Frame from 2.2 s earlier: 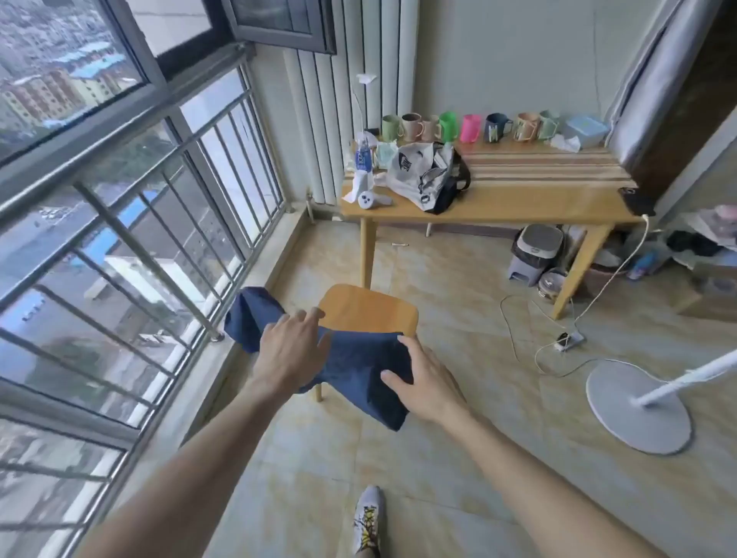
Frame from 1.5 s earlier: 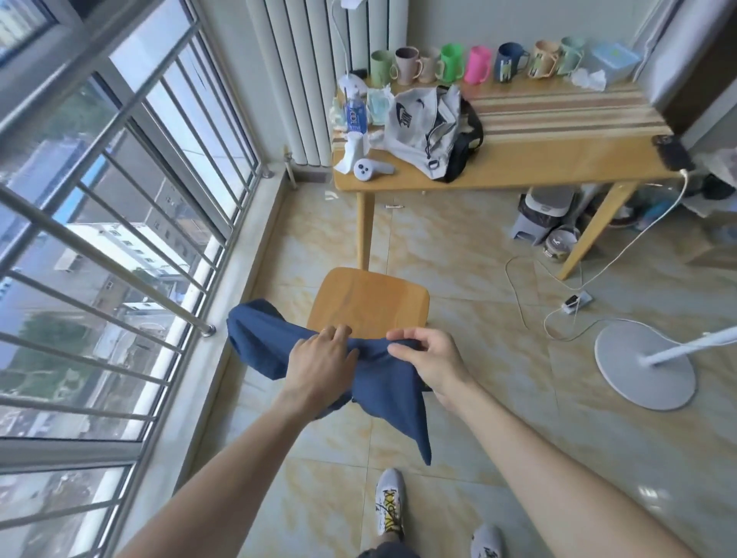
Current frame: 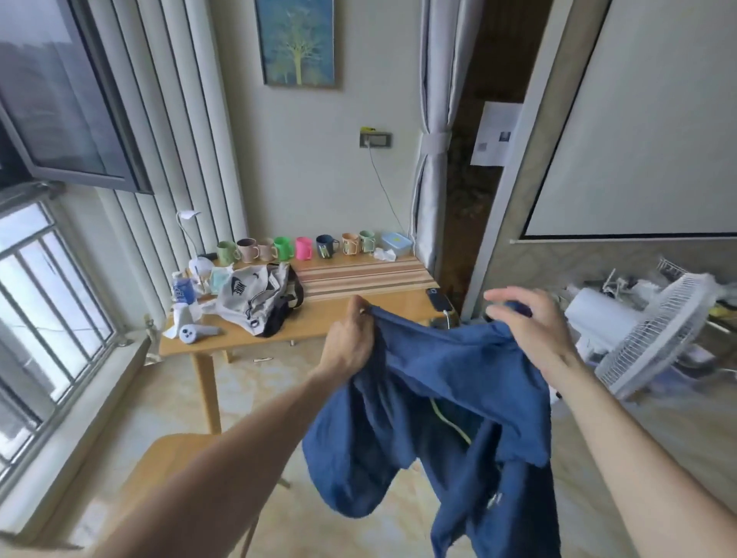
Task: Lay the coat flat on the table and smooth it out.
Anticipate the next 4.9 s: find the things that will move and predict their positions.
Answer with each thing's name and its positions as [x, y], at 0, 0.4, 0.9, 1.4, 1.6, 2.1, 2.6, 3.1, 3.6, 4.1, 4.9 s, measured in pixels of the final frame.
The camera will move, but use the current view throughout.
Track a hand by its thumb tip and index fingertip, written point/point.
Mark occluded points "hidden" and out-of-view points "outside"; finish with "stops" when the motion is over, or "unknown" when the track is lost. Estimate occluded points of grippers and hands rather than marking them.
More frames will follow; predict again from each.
navy blue hooded jacket: [443, 420] [337, 340] [319, 267] [347, 242] [353, 254] [357, 282] [357, 280] [338, 263] [344, 281] [331, 277] [337, 279]
left hand: [372, 314]/[368, 313] [369, 297]/[368, 246] [312, 285]/[290, 266] [289, 207]/[290, 206] [317, 203]/[310, 204] [329, 304]/[324, 308] [333, 308]/[330, 313] [259, 217]/[254, 217] [336, 308]/[332, 312] [302, 295]/[294, 305] [315, 303]/[305, 301]
right hand: [490, 306]/[481, 296] [345, 309]/[367, 286] [336, 224]/[329, 227] [359, 216]/[361, 219] [363, 225]/[367, 230] [364, 296]/[367, 290] [349, 306]/[359, 301] [350, 288]/[346, 285] [380, 314]/[377, 307] [355, 303]/[366, 299] [387, 302]/[390, 299]

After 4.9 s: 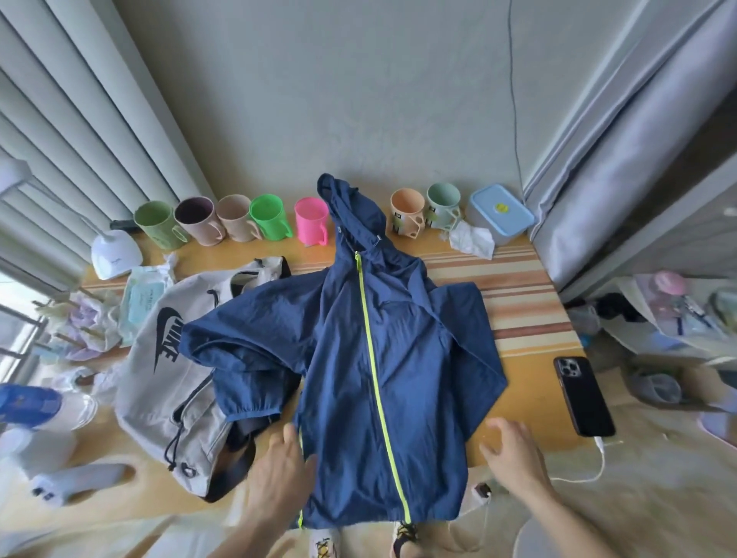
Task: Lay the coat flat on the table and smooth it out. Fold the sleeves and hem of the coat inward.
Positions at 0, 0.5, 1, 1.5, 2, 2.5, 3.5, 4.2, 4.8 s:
navy blue hooded jacket: [374, 362] [389, 344] [408, 342] [409, 337] [401, 342] [399, 333] [398, 349] [400, 320] [399, 344]
left hand: [317, 452]/[295, 436] [463, 389]/[433, 370] [470, 368]/[459, 350] [371, 314]/[371, 316] [398, 326]/[398, 316] [326, 332]/[321, 333] [218, 348]/[213, 346] [397, 305]/[409, 295] [285, 350]/[298, 342]
right hand: [483, 445]/[489, 424] [529, 307]/[528, 308] [619, 253]/[630, 265] [400, 289]/[391, 276] [465, 341]/[462, 315] [495, 337]/[494, 304] [352, 328]/[354, 301] [449, 291]/[434, 314] [434, 283]/[435, 282]

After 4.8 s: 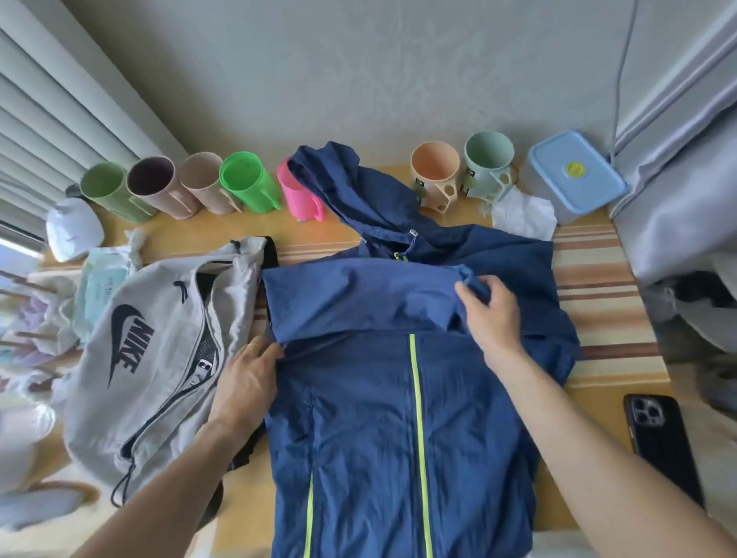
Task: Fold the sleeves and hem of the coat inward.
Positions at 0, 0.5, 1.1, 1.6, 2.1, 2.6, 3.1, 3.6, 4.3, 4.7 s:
navy blue hooded jacket: [409, 368] [409, 359] [411, 369] [405, 356] [403, 357] [416, 383] [419, 396] [414, 419] [420, 509] [419, 533]
left hand: [260, 371]/[277, 359] [326, 332]/[334, 309] [335, 383]/[324, 351] [350, 391]/[348, 359] [311, 317]/[328, 319] [385, 315]/[373, 315] [383, 383]/[366, 349] [311, 543]/[275, 517] [279, 553]/[279, 557] outside
right hand: [463, 290]/[465, 286] [544, 304]/[558, 290] [490, 378]/[510, 347] [328, 221]/[353, 183] [431, 318]/[405, 309] [462, 324]/[483, 306] [450, 389]/[451, 349] [511, 544]/[533, 518] outside/[525, 557] outside

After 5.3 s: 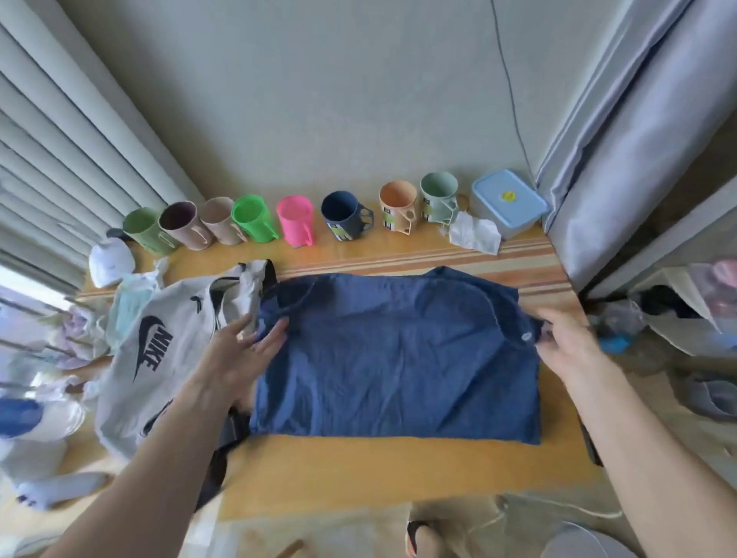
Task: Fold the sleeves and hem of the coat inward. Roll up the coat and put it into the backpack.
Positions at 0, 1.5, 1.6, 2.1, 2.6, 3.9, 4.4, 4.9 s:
navy blue hooded jacket: [397, 357] [451, 325] [452, 332] [454, 342] [451, 294] [506, 295] [492, 304] [368, 315]
left hand: [260, 318]/[270, 328] [426, 329]/[440, 307] [413, 333]/[424, 306] [424, 352]/[430, 341] [429, 305]/[411, 305] [508, 304]/[514, 280] [481, 311]/[452, 294] [362, 332]/[357, 314]
right hand: [534, 308]/[526, 300] [520, 327]/[519, 315] [460, 344]/[463, 323] [456, 417]/[443, 390] [453, 278]/[460, 281] [536, 321]/[534, 283] [503, 316]/[506, 300] [387, 318]/[396, 283]

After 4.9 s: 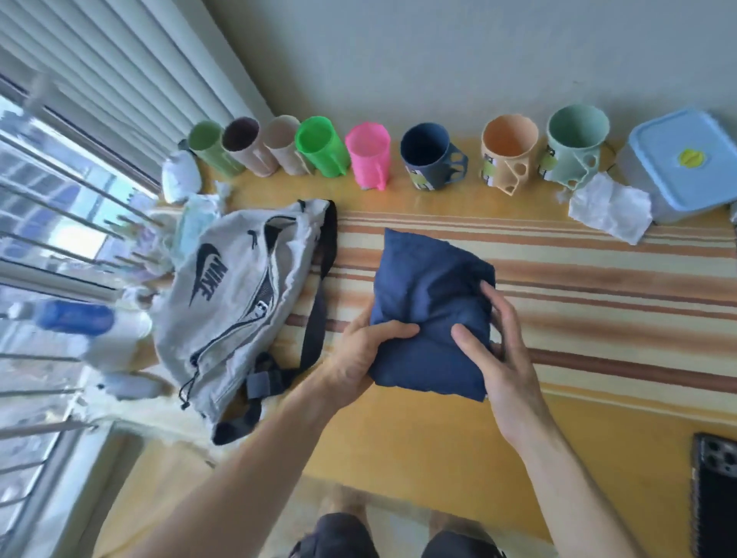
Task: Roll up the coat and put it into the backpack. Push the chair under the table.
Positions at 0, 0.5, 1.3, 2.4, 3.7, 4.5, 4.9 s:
navy blue hooded jacket: [433, 316] [244, 306] [222, 310] hidden hidden hidden hidden
wooden chair: [150, 489] [150, 489] [150, 489] [150, 489] [150, 489] [183, 521] [188, 520]
left hand: [420, 333]/[421, 304] [198, 311]/[200, 310] [155, 342]/[175, 315] [215, 356]/[229, 332] outside outside outside
right hand: [458, 327]/[483, 281] [264, 310]/[281, 269] [230, 311]/[252, 281] [222, 349]/[231, 324] outside outside outside

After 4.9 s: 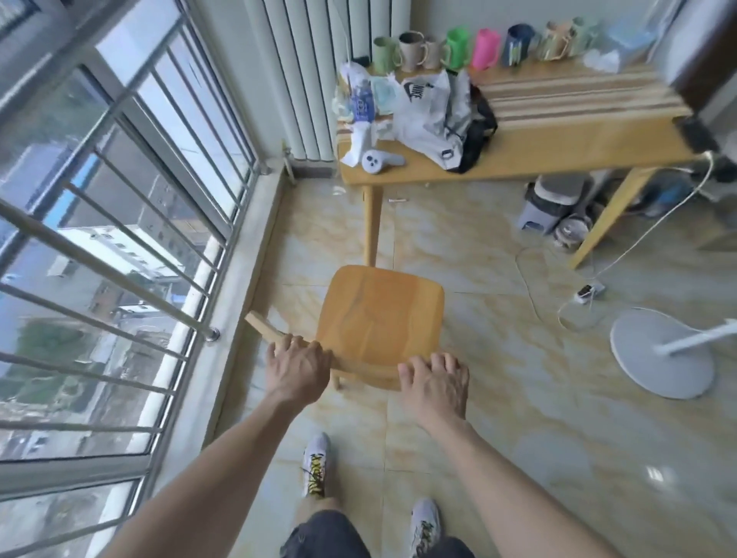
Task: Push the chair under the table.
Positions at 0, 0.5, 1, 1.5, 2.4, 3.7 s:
wooden chair: [374, 328] [384, 340] [380, 342] [385, 320] [466, 266] [458, 279]
left hand: [327, 348]/[317, 354] [269, 324]/[266, 329] [281, 323]/[291, 319] [299, 267]/[300, 263] [439, 168]/[434, 166] [466, 150]/[451, 156]
right hand: [407, 362]/[412, 371] [427, 362]/[435, 365] [403, 363]/[416, 353] [425, 292]/[435, 288] [558, 171]/[565, 170] [566, 146]/[575, 139]

